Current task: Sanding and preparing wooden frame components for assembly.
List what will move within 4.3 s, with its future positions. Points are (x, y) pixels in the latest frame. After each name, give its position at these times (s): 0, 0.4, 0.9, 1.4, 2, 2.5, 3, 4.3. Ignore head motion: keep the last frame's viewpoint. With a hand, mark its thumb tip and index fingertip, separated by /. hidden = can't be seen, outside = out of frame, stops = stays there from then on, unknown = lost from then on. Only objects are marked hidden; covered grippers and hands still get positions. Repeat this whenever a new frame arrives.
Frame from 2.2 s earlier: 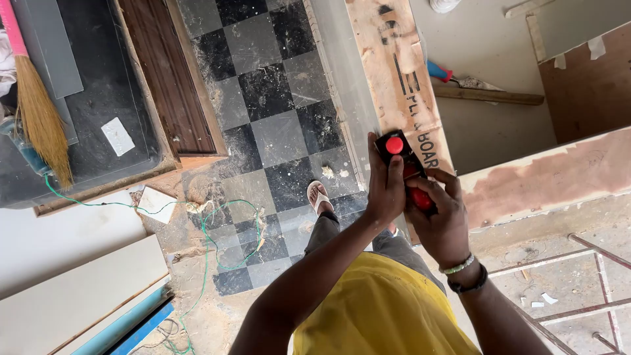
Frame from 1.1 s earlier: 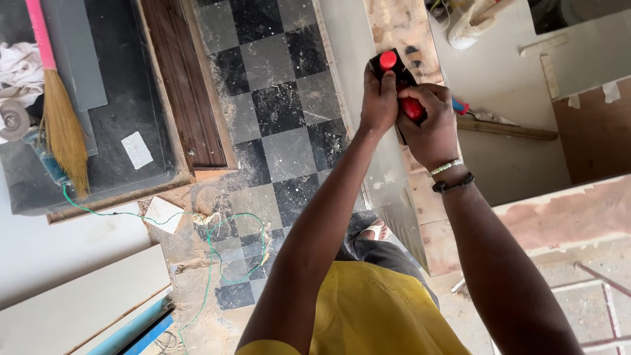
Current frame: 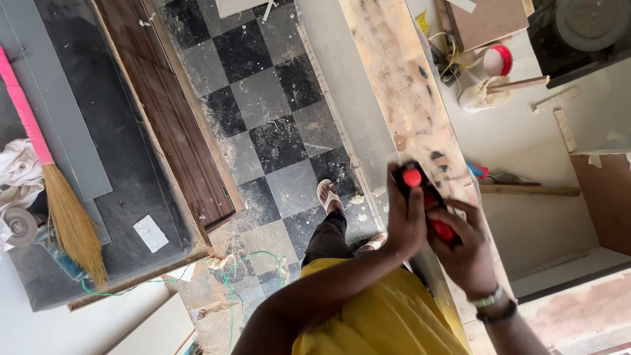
black hand plane with red knob and handle: (426, 203) (419, 174) (388, 74) (400, 140) (377, 82) (359, 41) outside outside
left hand: (415, 192)/(392, 167) (408, 162)/(385, 141) (376, 62)/(375, 49) (388, 124)/(377, 108) (365, 75)/(349, 53) (348, 36)/(346, 17) outside outside
right hand: (431, 234)/(434, 213) (426, 207)/(429, 182) (395, 107)/(396, 82) (405, 169)/(408, 144) (381, 112)/(381, 84) (364, 67)/(363, 39) outside outside

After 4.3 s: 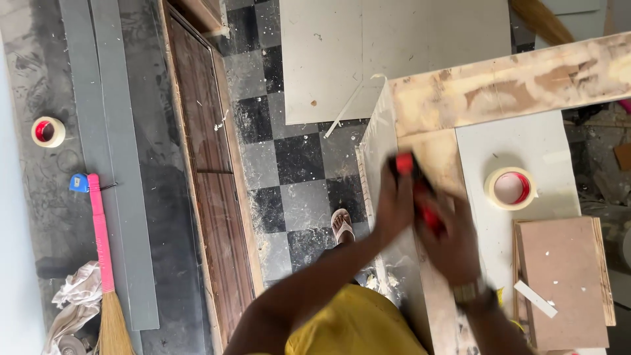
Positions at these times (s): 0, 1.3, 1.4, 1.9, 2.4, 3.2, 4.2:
black hand plane with red knob and handle: (416, 191) (409, 159) (410, 130) (468, 255) (442, 226) (398, 135) (396, 98)
left hand: (404, 175)/(402, 156) (398, 144)/(387, 124) (398, 114)/(384, 102) (399, 130)/(389, 128) (381, 98)/(386, 103) (391, 45)/(393, 59) (385, 25)/(406, 74)
right hand: (419, 221)/(424, 197) (409, 190)/(413, 167) (410, 160)/(417, 138) (505, 290)/(469, 248) (423, 248)/(449, 229) (379, 153)/(398, 142) (385, 119)/(396, 107)

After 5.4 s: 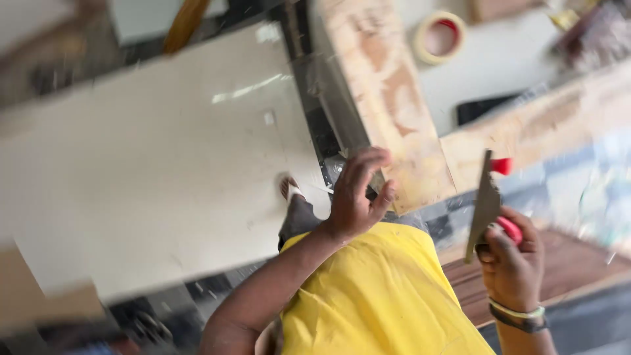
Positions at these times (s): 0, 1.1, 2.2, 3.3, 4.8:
black hand plane with red knob and handle: (490, 205) (402, 221) (479, 178) (460, 189) (436, 223)
left hand: (396, 181)/(387, 158) (423, 214)/(435, 200) (490, 169)/(494, 155) (479, 176)/(483, 161) (446, 249)/(428, 237)
right hand: (502, 233)/(506, 212) (373, 227)/(395, 225) (451, 187)/(471, 182) (438, 198)/(459, 194) (390, 265)/(407, 257)

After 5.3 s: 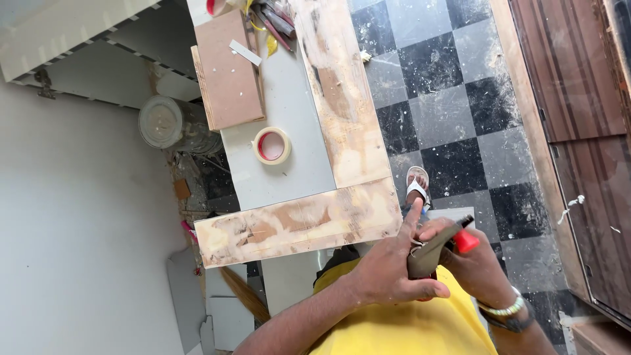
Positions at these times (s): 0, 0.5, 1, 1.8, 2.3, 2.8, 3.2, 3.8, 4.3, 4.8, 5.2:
black hand plane with red knob and handle: (435, 250) (455, 222) (447, 178) (479, 239) (401, 265) (413, 226) (419, 217) (407, 227) (398, 211) (400, 218) (453, 217)
left hand: (442, 292)/(410, 201) (459, 236)/(406, 184) (456, 186)/(409, 155) (332, 312)/(317, 288) (403, 304)/(395, 254) (416, 264)/(412, 228) (423, 247)/(413, 213) (392, 242)/(423, 201) (390, 235)/(405, 211) (381, 229)/(410, 202) (467, 248)/(452, 233)
right hand: (428, 247)/(424, 235) (461, 225)/(453, 208) (460, 221)/(432, 195) (472, 268)/(476, 214) (410, 296)/(403, 259) (419, 220)/(415, 212) (419, 202)/(411, 196) (408, 210)/(409, 198) (399, 200)/(394, 193) (442, 199)/(446, 191) (448, 262)/(451, 216)

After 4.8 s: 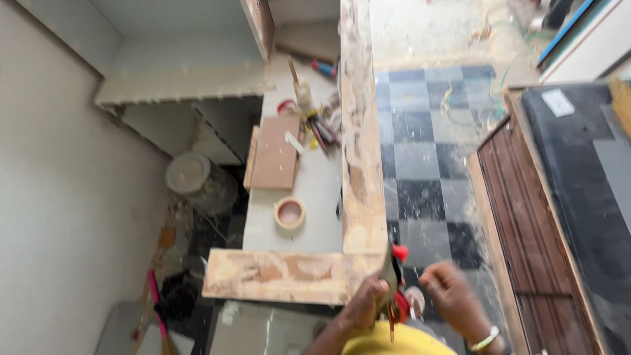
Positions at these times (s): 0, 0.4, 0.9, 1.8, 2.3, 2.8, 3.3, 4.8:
black hand plane with red knob and handle: (393, 282) (434, 298) (403, 304) (399, 292) (397, 300) (397, 289) (396, 269) (450, 270)
left hand: (380, 281)/(402, 275) (444, 316)/(431, 312) (410, 290)/(398, 263) (401, 252)/(390, 256) (395, 259)/(385, 267) (392, 251)/(384, 260) (391, 231)/(379, 240) (384, 329)/(379, 289)
right hand: (426, 282)/(430, 277) (425, 340)/(431, 303) (399, 335)/(415, 296) (394, 314)/(396, 291) (393, 325)/(392, 304) (393, 314)/(393, 298) (393, 291)/(392, 270) (477, 263)/(443, 259)

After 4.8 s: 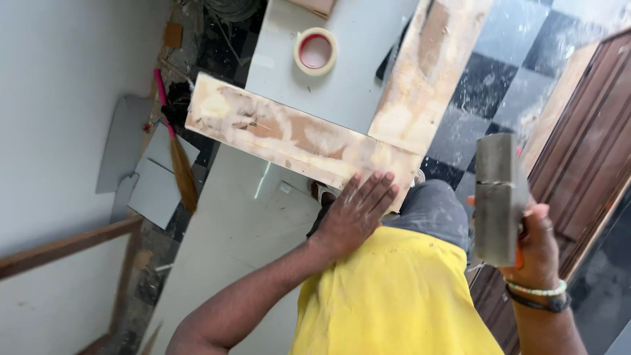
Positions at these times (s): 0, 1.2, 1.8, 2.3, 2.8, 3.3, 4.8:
black hand plane with red knob and handle: (497, 199) (342, 189) (251, 139) (215, 116) (329, 145) (301, 135) (198, 90)
left hand: (380, 220)/(394, 184) (343, 174)/(287, 175) (233, 124)/(220, 137) (181, 109)/(171, 120) (195, 118)/(203, 116) (202, 100)/(217, 111) (211, 129)/(227, 127)
right hand: (545, 209)/(494, 181) (357, 210)/(347, 198) (265, 160)/(254, 151) (225, 140)/(216, 125) (331, 163)/(339, 148) (305, 152)/(308, 136) (190, 102)/(199, 97)

